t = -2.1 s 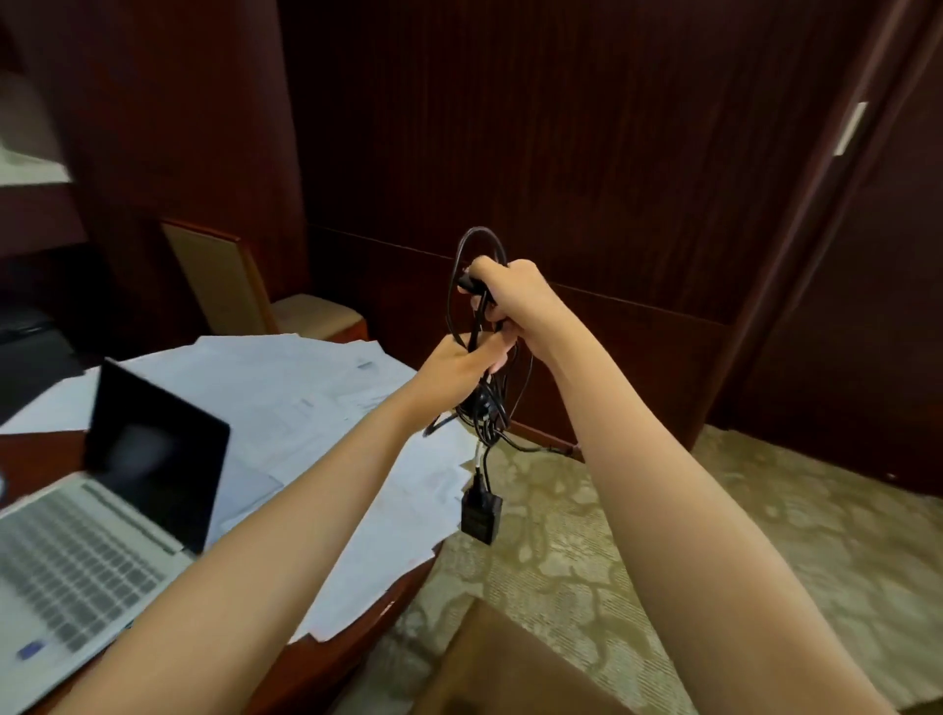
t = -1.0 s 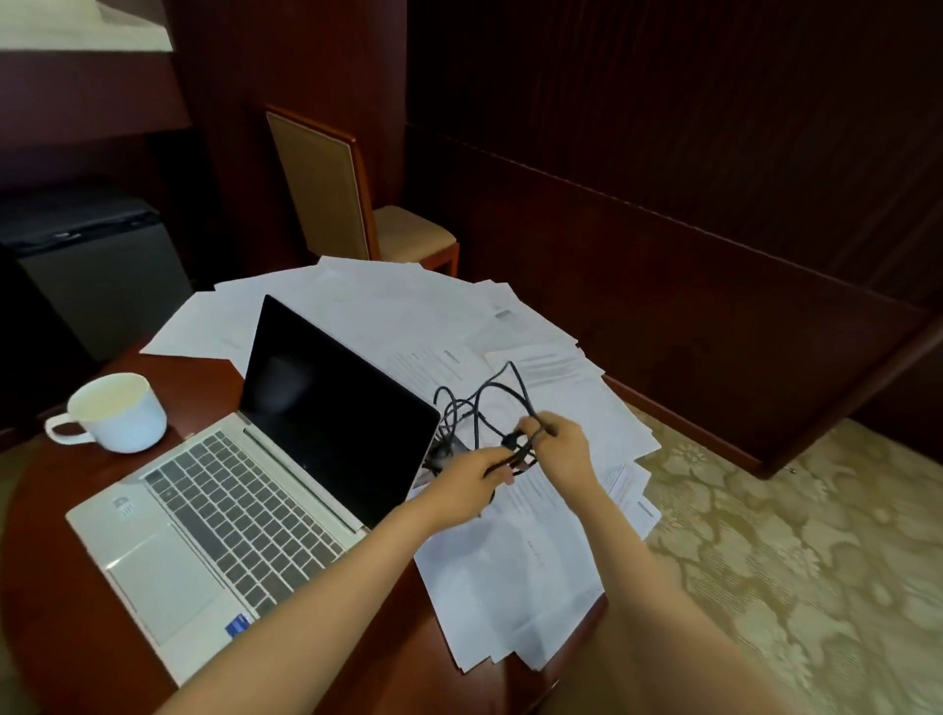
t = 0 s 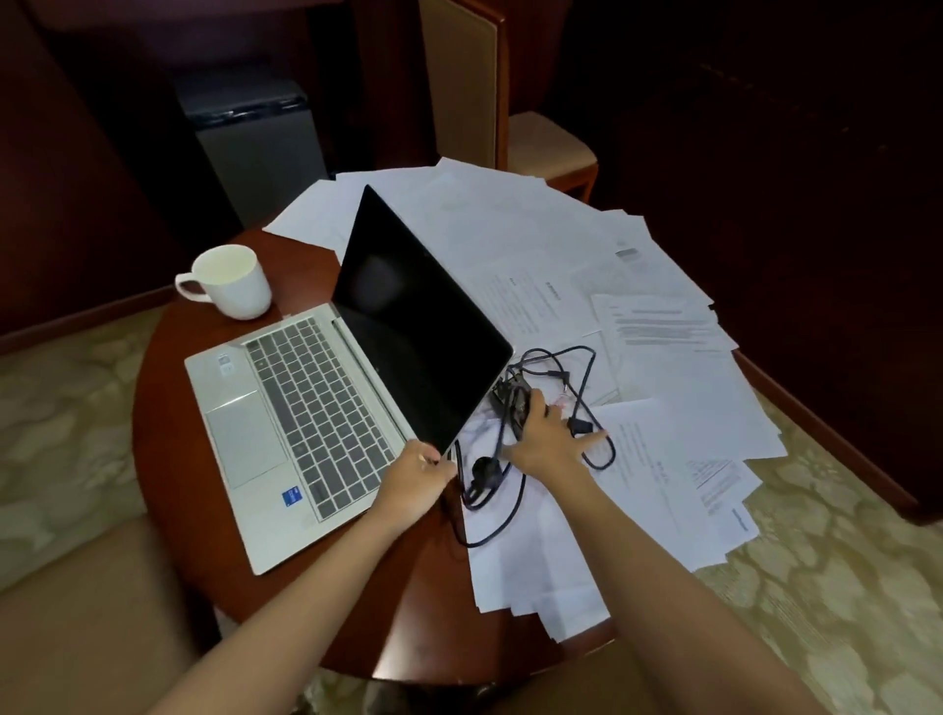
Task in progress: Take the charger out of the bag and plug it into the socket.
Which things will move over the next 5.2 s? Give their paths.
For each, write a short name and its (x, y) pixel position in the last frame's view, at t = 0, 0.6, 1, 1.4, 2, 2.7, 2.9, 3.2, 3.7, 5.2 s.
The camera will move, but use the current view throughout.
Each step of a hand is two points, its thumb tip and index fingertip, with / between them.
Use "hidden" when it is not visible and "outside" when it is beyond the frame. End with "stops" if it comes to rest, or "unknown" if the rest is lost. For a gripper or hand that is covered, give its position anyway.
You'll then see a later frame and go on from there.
black laptop charger with cables: (513, 407) (575, 425) (586, 454) (585, 460) (580, 456) (592, 463) (593, 463) (604, 461) (597, 477) (598, 479)
left hand: (447, 461)/(441, 468) (470, 494)/(474, 491) (477, 520)/(452, 533) (461, 535)/(436, 545) (508, 448)/(518, 419) (508, 472)/(500, 435) (487, 491)/(496, 459) (444, 513)/(459, 507) (431, 516)/(441, 515) (495, 520)/(513, 502)
right hand: (496, 441)/(537, 394) (578, 464)/(605, 439) (621, 447)/(642, 415) (508, 486)/(515, 461) (600, 499)/(593, 480) (545, 477)/(540, 434) (523, 472)/(532, 422) (530, 454)/(551, 422) (441, 513)/(421, 508) (519, 481)/(529, 509)

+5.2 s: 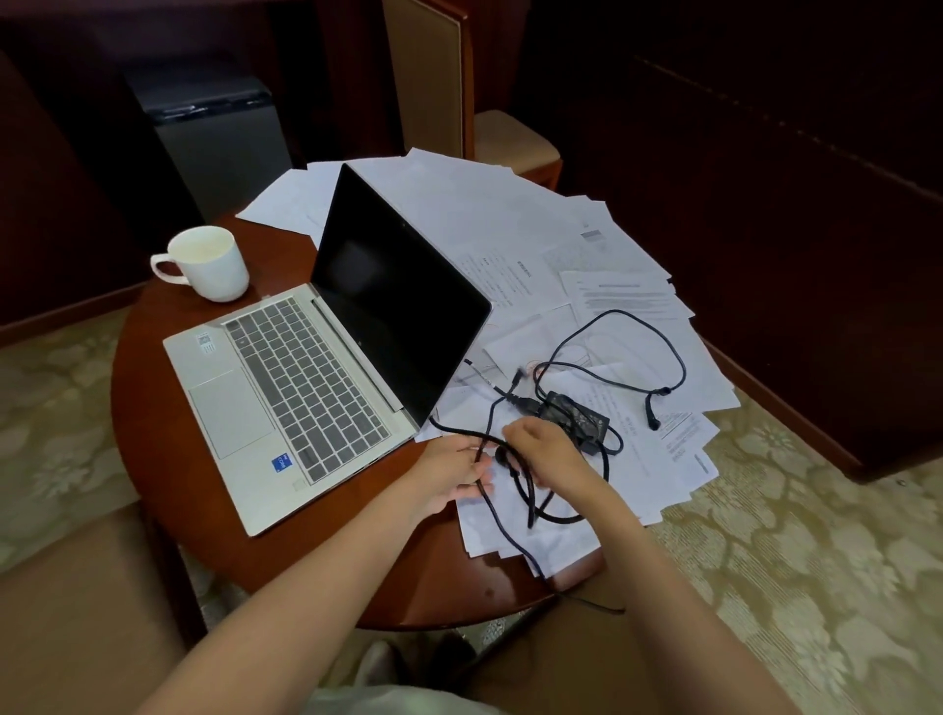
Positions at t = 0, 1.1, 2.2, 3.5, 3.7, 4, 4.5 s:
black laptop charger with cables: (573, 422) (586, 402) (586, 399) (586, 397) (585, 396) (591, 391) (599, 398)
left hand: (480, 469)/(496, 451) (453, 521)/(444, 509) (416, 454)/(415, 463) (425, 436)/(401, 416) (426, 436)/(404, 410) (426, 436)/(418, 420) (595, 420)/(575, 381)
right hand: (502, 427)/(512, 449) (423, 432)/(422, 443) (439, 437)/(419, 435) (428, 429)/(428, 416) (434, 428)/(428, 413) (530, 386)/(516, 365) (670, 382)/(652, 362)

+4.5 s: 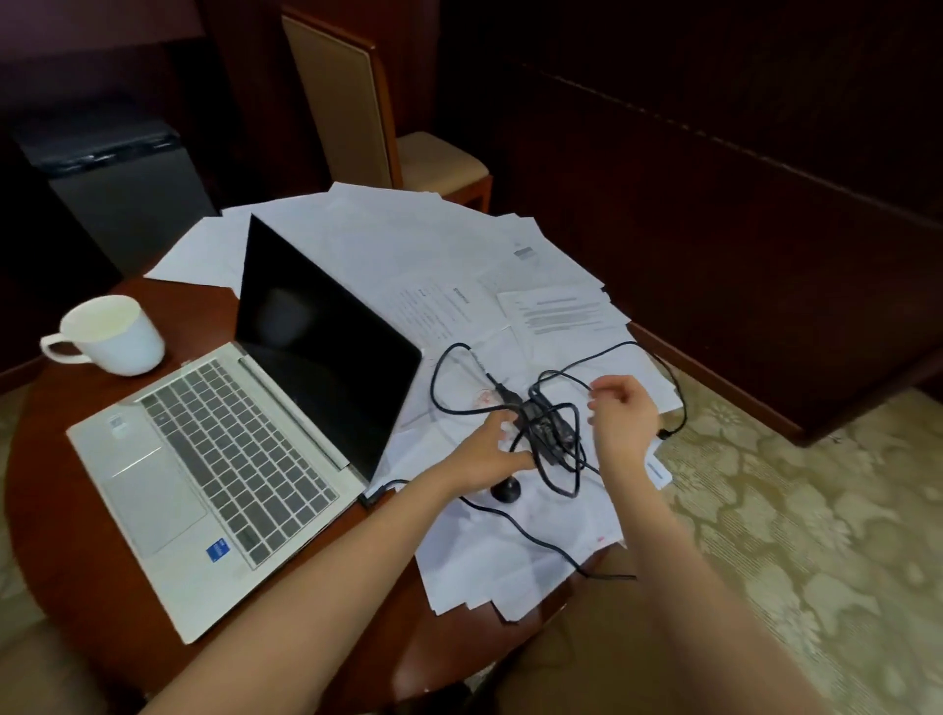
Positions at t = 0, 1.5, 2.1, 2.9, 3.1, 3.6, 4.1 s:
black laptop charger with cables: (544, 427) (489, 72) (229, 96) outside outside outside outside
left hand: (542, 452)/(520, 412) (378, 40)/(382, 114) (215, 37)/(231, 65) outside outside outside outside
right hand: (609, 402)/(590, 385) (501, 122)/(528, 153) (269, 56)/(269, 102) (358, 93)/(345, 108) (307, 97)/(304, 91) (181, 69)/(183, 41) (39, 55)/outside

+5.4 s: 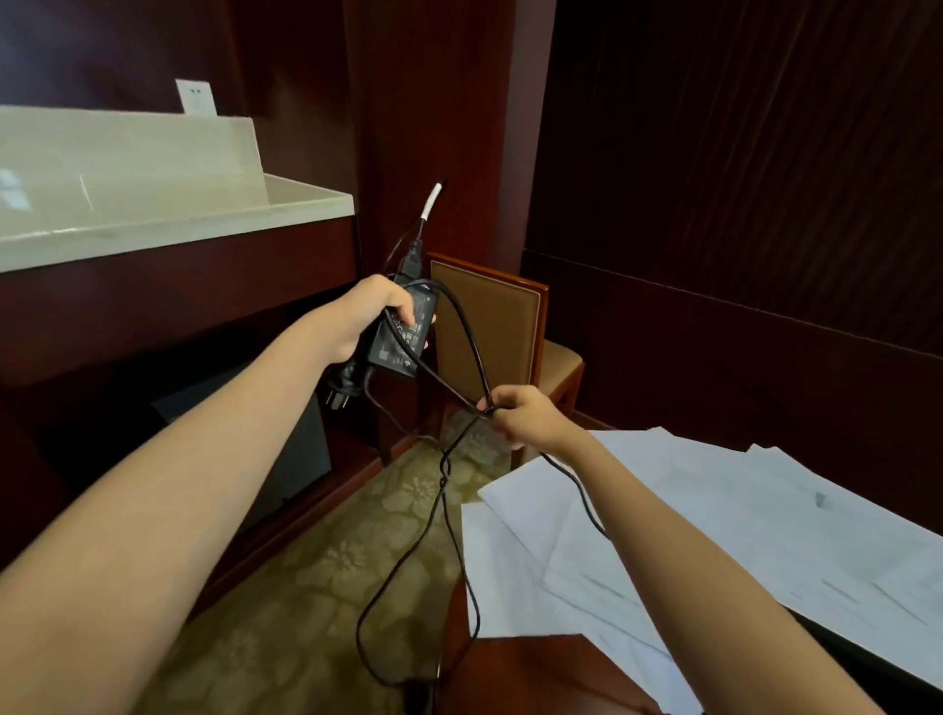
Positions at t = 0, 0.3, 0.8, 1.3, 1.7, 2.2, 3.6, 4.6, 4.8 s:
black laptop charger with cables: (402, 330) (353, 342) (364, 371) (418, 362) (389, 342) (379, 326) (366, 337) (297, 375) (287, 350)
left hand: (424, 329)/(433, 320) (364, 333)/(374, 334) (384, 305)/(380, 338) (429, 315)/(441, 334) (425, 312)/(420, 323) (401, 290)/(400, 301) (383, 304)/(377, 308) (330, 336)/(329, 347) (312, 313)/(307, 319)
right hand: (499, 417)/(485, 417) (490, 391)/(471, 383) (368, 407)/(374, 412) (419, 388)/(416, 387) (413, 323)/(403, 328) (422, 388)/(427, 401) (412, 401)/(403, 397) (367, 311)/(352, 309) (336, 393)/(336, 381)

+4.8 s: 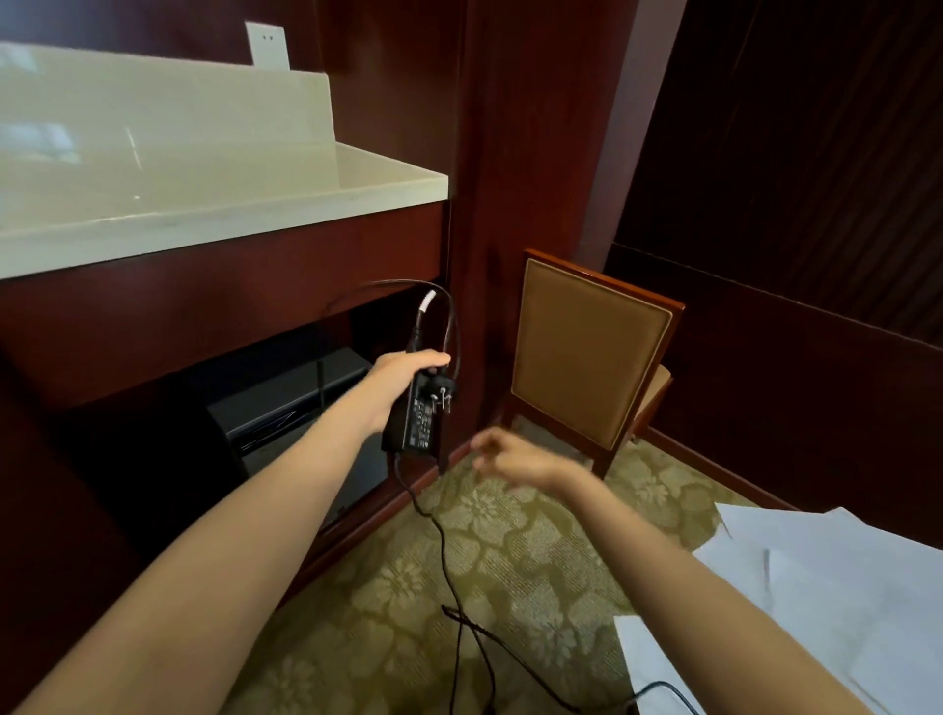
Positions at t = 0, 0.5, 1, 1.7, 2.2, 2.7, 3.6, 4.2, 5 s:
black laptop charger with cables: (417, 414) (353, 355) (239, 259) (253, 149) (274, 135) (244, 138) (245, 196) stops
left hand: (453, 363)/(445, 370) (379, 288)/(371, 293) (253, 192)/(249, 205) (259, 91)/(255, 103) (288, 91)/(282, 101) (264, 103)/(258, 111) (272, 146)/(274, 129) (193, 82)/(197, 83) (233, 45)/(248, 53)
right hand: (477, 475)/(468, 449) (417, 449)/(397, 458) (285, 225)/(288, 221) (311, 112)/(292, 111) (303, 112)/(300, 122) (280, 97)/(285, 114) (270, 76)/(278, 63) (248, 68)/(259, 54) (260, 70)/(256, 65)

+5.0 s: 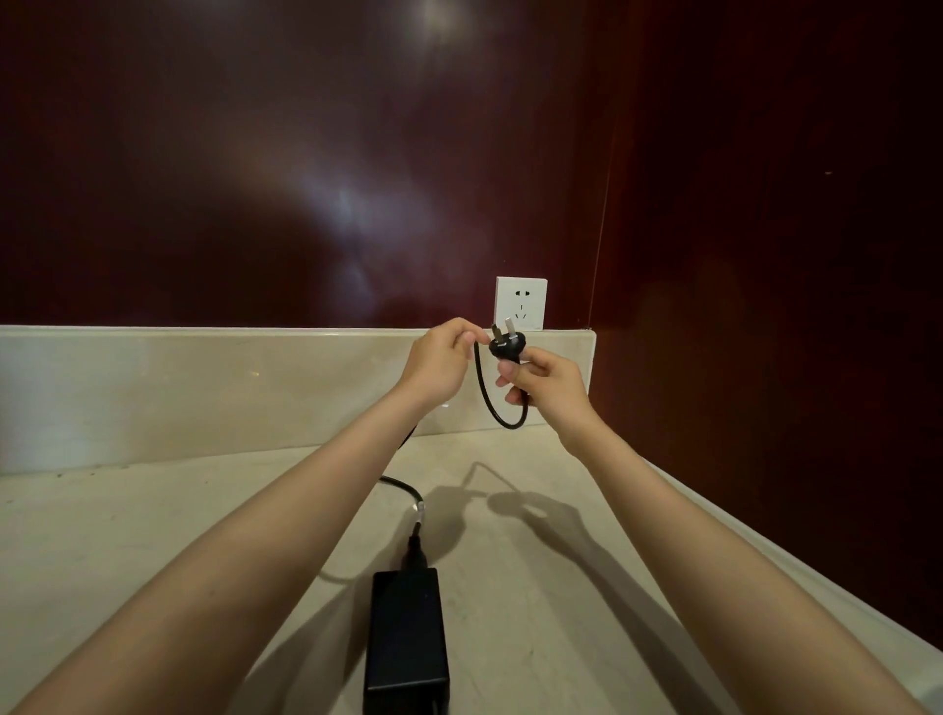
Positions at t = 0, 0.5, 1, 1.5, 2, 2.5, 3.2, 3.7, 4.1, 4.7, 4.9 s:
black laptop charger with cables: (407, 640) (398, 638) (399, 626) (402, 615) (401, 611) (400, 613) (404, 619) (405, 615) (415, 619) (440, 630) (442, 620)
left hand: (465, 327)/(487, 337) (439, 410)/(446, 400) (431, 372)/(420, 371) (436, 356)/(455, 353) (448, 345)/(465, 349) (448, 345)/(465, 352) (459, 346)/(474, 352) (458, 350)/(470, 357) (450, 390)/(457, 376) (452, 412)/(457, 396) (456, 419)/(457, 397)
right hand: (500, 364)/(495, 353) (577, 339)/(567, 356) (599, 343)/(598, 345) (557, 315)/(555, 319) (543, 310)/(544, 314) (537, 312)/(538, 323) (533, 307)/(535, 312) (533, 307)/(535, 313) (535, 321)/(540, 320) (543, 347)/(548, 327) (535, 367)/(540, 343)

